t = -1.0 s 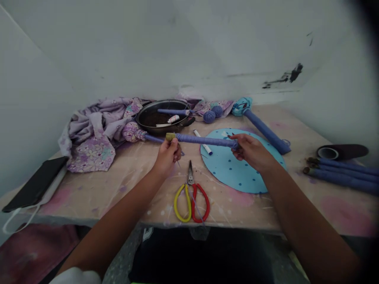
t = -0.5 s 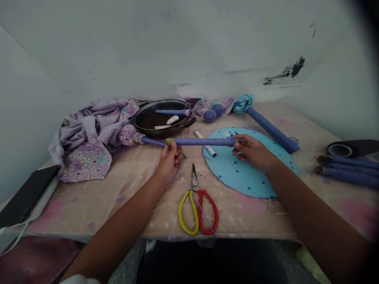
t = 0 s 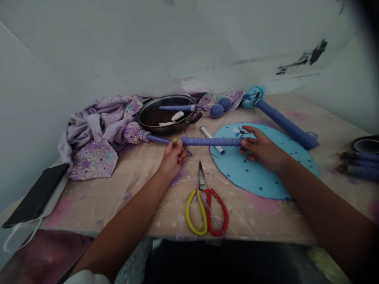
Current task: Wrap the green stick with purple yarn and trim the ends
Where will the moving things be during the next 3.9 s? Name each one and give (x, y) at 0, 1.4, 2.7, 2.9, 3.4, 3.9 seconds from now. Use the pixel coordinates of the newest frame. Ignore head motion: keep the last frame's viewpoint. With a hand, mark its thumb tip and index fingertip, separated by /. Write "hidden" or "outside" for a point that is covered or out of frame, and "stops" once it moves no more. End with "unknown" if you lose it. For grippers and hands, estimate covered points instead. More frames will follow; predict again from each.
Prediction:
green stick wrapped in purple yarn: (210, 142) (207, 140) (203, 140) (204, 139) (201, 142) (197, 155)
left hand: (183, 140)/(182, 141) (180, 138)/(177, 148) (174, 137)/(175, 148) (173, 137)/(174, 148) (169, 139)/(171, 150) (174, 135)/(169, 146)
right hand: (239, 142)/(239, 130) (239, 141)/(239, 133) (233, 147)/(234, 134) (231, 149)/(233, 138) (234, 150)/(237, 152) (234, 153)/(233, 151)

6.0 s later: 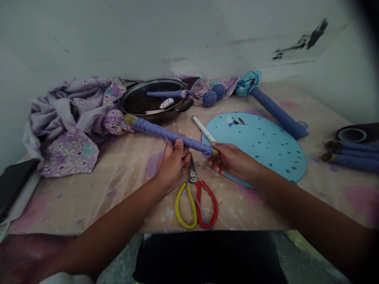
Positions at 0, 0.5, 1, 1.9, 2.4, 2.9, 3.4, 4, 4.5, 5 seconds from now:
green stick wrapped in purple yarn: (171, 136) (173, 138) (176, 139) (171, 137) (167, 137) (167, 132) (197, 127) (226, 143) (249, 176) (249, 180)
left hand: (183, 137)/(184, 140) (182, 136)/(181, 148) (186, 139)/(184, 150) (192, 142)/(189, 153) (196, 145)/(198, 151) (202, 150)/(200, 156) (214, 164)/(211, 170) (206, 157)/(205, 165) (203, 165)/(205, 174) (207, 172)/(207, 179)
right hand: (210, 142)/(209, 153) (206, 151)/(208, 151) (205, 156)/(208, 148) (205, 148)/(204, 146) (207, 146)/(204, 149) (209, 144)/(206, 156) (217, 154)/(206, 141) (214, 148)/(216, 134) (231, 185)/(224, 176) (231, 185)/(231, 185)

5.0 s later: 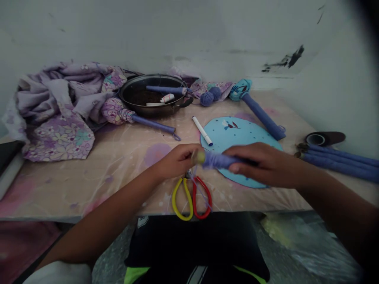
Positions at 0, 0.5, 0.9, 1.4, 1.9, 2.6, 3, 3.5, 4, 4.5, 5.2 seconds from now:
green stick wrapped in purple yarn: (240, 163) (245, 150) (244, 151) (240, 145) (238, 158) (243, 144) (243, 149) (238, 149) (237, 153) (243, 152) (231, 132)
left hand: (206, 157)/(205, 165) (205, 154)/(202, 161) (204, 155)/(198, 161) (203, 154)/(197, 160) (201, 152)/(195, 157) (202, 146)/(195, 154) (200, 142)/(193, 151) (203, 150)/(196, 156) (204, 156)/(197, 161) (196, 149)/(191, 150) (197, 149)/(192, 152)
right hand: (226, 166)/(225, 169) (229, 142)/(228, 153) (229, 140)/(228, 155) (225, 141)/(231, 148) (220, 162)/(232, 165) (226, 128)/(229, 139) (226, 130)/(227, 142) (217, 145)/(229, 152) (217, 154)/(231, 159) (209, 155)/(224, 158) (213, 128)/(215, 134)

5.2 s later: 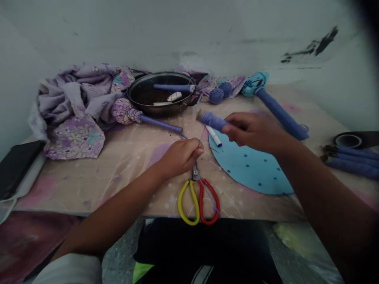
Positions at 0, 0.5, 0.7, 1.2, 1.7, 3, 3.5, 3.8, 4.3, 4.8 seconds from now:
green stick wrapped in purple yarn: (243, 134) (243, 134) (244, 168) (246, 143) (235, 147) (248, 142) (248, 141) (244, 130) (241, 137) (248, 135)
left hand: (204, 152)/(199, 154) (203, 150)/(195, 148) (204, 156)/(197, 153) (206, 156)/(200, 154) (201, 152)/(196, 149) (199, 148)/(195, 148) (199, 147)/(197, 150) stops
right hand: (222, 129)/(224, 136) (216, 131)/(229, 138) (229, 168)/(239, 174) (230, 136)/(230, 152) (216, 131)/(223, 146) (221, 135)/(228, 138) (221, 137)/(228, 140) (240, 116)/(230, 132) (225, 124)/(225, 136) (247, 129)/(235, 139)

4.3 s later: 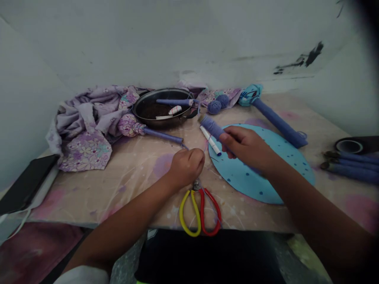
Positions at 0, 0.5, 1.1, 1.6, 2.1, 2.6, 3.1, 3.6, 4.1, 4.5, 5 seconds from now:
green stick wrapped in purple yarn: (237, 148) (241, 146) (243, 164) (239, 155) (239, 153) (239, 144) (241, 143) (246, 146) (244, 152) (238, 157) (239, 155)
left hand: (198, 154)/(198, 159) (197, 155)/(197, 158) (197, 159)/(195, 163) (195, 158)/(196, 161) (194, 157)/(196, 159) (199, 163)/(201, 164) (199, 163)/(200, 165) (200, 163)/(201, 165) (201, 165)/(203, 166) (204, 167)/(204, 168) (200, 164)/(202, 164)
right hand: (221, 136)/(222, 147) (240, 140)/(230, 149) (217, 169)/(223, 171) (213, 151)/(220, 156) (216, 146)/(223, 154) (223, 137)/(227, 144) (224, 138)/(227, 143) (223, 139)/(228, 144) (217, 148)/(226, 152) (223, 149)/(222, 156) (225, 148)/(225, 157)

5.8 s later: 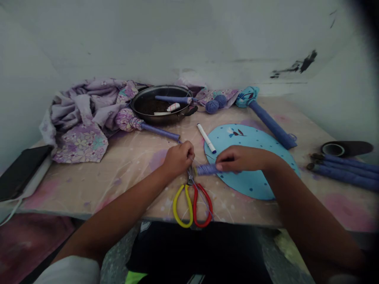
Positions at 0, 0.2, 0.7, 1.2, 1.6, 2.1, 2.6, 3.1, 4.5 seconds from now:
green stick wrapped in purple yarn: (234, 166) (227, 148) (232, 169) (229, 183) (240, 160) (241, 158) (246, 157) (240, 154) (233, 153)
right hand: (214, 166)/(225, 171) (227, 134)/(217, 149) (227, 163)/(218, 175) (226, 182)/(221, 189) (214, 164)/(225, 168) (213, 159)/(222, 163) (215, 154)/(224, 160) (214, 146)/(221, 154) (217, 147)/(216, 155)

